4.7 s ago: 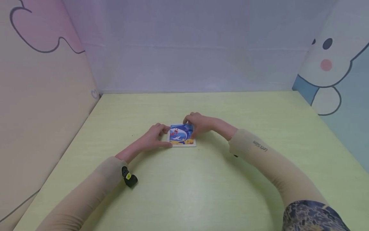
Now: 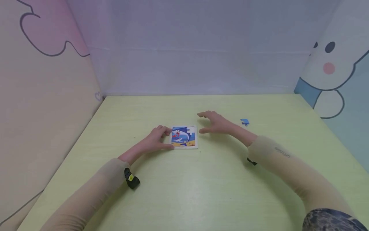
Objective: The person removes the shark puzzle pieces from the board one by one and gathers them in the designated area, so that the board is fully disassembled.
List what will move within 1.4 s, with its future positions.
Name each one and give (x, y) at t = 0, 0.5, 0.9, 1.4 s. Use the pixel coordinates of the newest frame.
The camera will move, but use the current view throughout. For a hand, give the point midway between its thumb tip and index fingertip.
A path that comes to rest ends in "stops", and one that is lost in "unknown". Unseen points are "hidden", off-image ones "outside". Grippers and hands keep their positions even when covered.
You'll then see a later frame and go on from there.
right hand: (198, 123) (187, 129) (185, 131) (184, 130)

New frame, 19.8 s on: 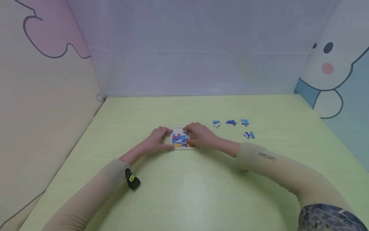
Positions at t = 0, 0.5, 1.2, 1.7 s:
blue and white center puzzle piece: (184, 138) (183, 138) (184, 137) (192, 135)

